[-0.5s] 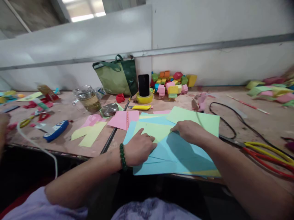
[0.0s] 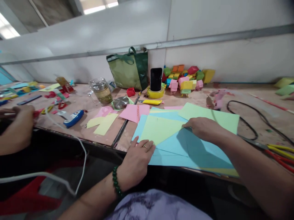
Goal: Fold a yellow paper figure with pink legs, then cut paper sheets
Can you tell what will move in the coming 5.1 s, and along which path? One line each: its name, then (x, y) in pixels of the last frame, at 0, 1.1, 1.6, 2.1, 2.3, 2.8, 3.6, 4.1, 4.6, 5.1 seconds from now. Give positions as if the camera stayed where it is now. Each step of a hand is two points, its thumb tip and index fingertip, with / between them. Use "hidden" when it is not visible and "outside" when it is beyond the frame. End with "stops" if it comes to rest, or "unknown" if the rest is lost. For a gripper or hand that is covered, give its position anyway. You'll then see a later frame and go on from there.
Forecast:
pale yellow-green folded paper: (158, 130) (162, 128) (157, 127) (166, 126) (172, 130) (170, 135) (170, 139) (177, 141) (181, 140) (179, 136)
left hand: (144, 157)/(156, 148) (180, 163)/(172, 140) (179, 167)/(171, 140) (162, 122)/(157, 103) (172, 115)/(171, 114) (173, 122)/(172, 123) (166, 123)/(171, 114) (172, 136)/(173, 134) (176, 144)/(180, 138) (174, 140)/(182, 132)
right hand: (196, 129)/(182, 128) (194, 132)/(186, 130) (170, 124)/(173, 118) (175, 121)/(185, 119) (184, 123)/(188, 121) (178, 126)/(184, 129) (175, 128)/(180, 132) (176, 129)/(180, 130) (177, 127)/(181, 121) (176, 151)/(168, 148)

